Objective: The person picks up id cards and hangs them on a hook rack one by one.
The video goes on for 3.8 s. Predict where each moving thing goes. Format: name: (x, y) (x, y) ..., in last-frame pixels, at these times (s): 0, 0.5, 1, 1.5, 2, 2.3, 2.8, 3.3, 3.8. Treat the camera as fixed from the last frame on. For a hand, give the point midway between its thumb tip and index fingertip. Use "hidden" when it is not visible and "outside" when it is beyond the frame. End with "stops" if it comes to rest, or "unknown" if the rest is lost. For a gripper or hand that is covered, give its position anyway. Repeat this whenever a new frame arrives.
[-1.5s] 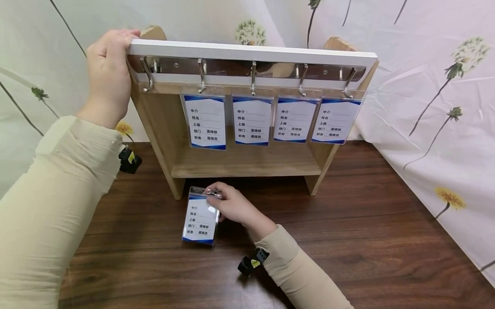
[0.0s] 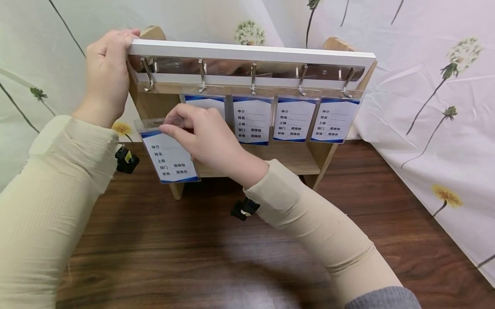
blue and white ID card in clear holder: (168, 152) (164, 130) (155, 122) (156, 123) (155, 124) (154, 124) (159, 122) (158, 119) (160, 117)
left hand: (128, 44) (129, 43) (128, 45) (125, 44) (124, 44) (124, 43) (125, 43) (126, 43) (127, 34)
right hand: (153, 129) (148, 104) (146, 97) (145, 93) (145, 93) (145, 92) (150, 90) (153, 90) (167, 89)

